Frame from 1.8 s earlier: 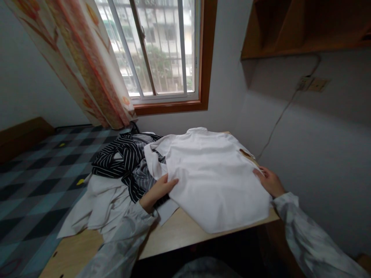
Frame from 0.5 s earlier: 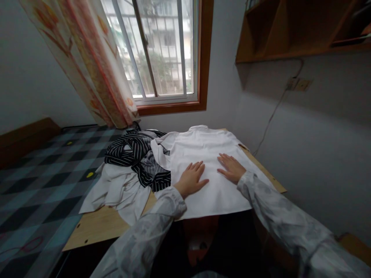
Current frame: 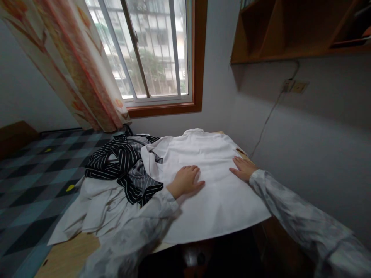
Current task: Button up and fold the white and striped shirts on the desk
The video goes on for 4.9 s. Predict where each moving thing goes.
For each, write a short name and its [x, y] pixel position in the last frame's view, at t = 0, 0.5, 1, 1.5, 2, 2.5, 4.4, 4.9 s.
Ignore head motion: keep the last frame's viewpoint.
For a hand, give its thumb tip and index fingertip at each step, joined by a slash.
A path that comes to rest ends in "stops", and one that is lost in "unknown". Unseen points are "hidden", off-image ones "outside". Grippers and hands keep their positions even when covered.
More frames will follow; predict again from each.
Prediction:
white button-up shirt: [210, 175] [204, 173] [206, 172] [200, 171] stops
left hand: [205, 184]/[202, 173] [199, 169]/[196, 159] [198, 157]/[197, 148] [163, 147]/[158, 144] [146, 144]/[142, 149] [131, 159]/[124, 157] [96, 140]/[84, 146] [128, 139]/[122, 145]
right hand: [229, 169]/[230, 159] [211, 158]/[210, 150] [216, 152]/[216, 144] [219, 151]/[220, 145] stops

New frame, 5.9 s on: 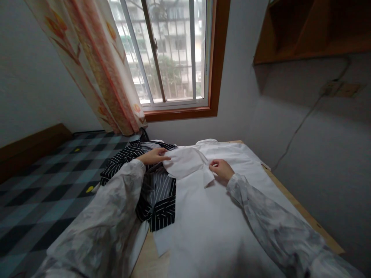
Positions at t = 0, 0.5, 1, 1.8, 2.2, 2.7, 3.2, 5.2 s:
white button-up shirt: [214, 190] [215, 188] [213, 186] [212, 183] [212, 183] [212, 187] [206, 181] hidden
left hand: [172, 159]/[169, 155] [186, 147]/[181, 147] [179, 150]/[176, 153] unknown
right hand: [209, 167]/[210, 169] [239, 174]/[244, 177] [238, 159]/[238, 153] [226, 151]/[226, 148] [217, 170]/[215, 160] [200, 157]/[201, 152] [178, 144]/[181, 146] unknown

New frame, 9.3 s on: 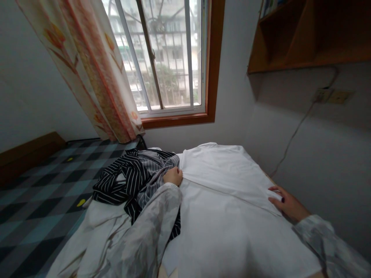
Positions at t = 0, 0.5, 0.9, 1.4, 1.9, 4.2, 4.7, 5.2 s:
left hand: [180, 170]/[179, 174] [182, 162]/[181, 163] [183, 157]/[182, 155] [195, 160]/[188, 153] [197, 160]/[191, 152] [201, 172]/[195, 163] stops
right hand: [269, 197]/[269, 191] [267, 195]/[268, 195] [268, 196]/[269, 191] [269, 196]/[269, 190] [269, 196]/[268, 190] [255, 153]/[258, 156] [238, 165]/[238, 162] [243, 163]/[248, 158]

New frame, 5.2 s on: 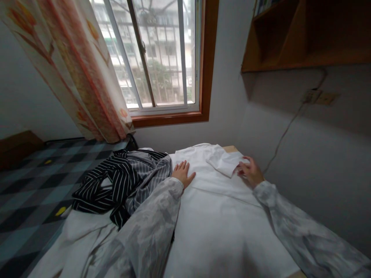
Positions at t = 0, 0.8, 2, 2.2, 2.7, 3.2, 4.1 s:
left hand: [195, 173]/[189, 164] [193, 172]/[190, 164] [190, 181]/[184, 188] [190, 181]/[185, 188] [190, 182]/[184, 188] [188, 185]/[182, 190] [192, 184]/[186, 189]
right hand: [237, 164]/[242, 158] [229, 166]/[222, 157] [242, 162]/[241, 162] [250, 161]/[249, 160] [244, 162]/[241, 159] [244, 160]/[243, 157] [242, 153]/[236, 150]

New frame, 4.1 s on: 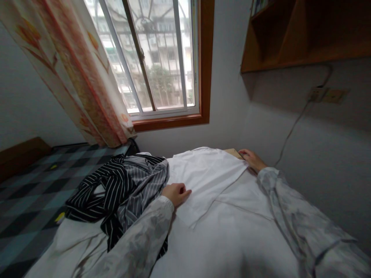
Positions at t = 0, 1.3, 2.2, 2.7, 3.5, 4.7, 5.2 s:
white button-up shirt: [213, 199] [210, 197] [215, 201] [214, 202] [212, 211] [215, 208] [216, 209]
left hand: [189, 191]/[183, 195] [189, 195]/[184, 199] [189, 192]/[184, 196] [178, 178]/[173, 178] [168, 182]/[162, 182] [200, 186]/[194, 187] [193, 198]/[185, 197]
right hand: [242, 157]/[237, 154] [228, 156]/[225, 151] [247, 162]/[247, 163] [253, 172]/[255, 171] [255, 186]/[260, 186] [252, 173]/[251, 172] [254, 173]/[250, 170]

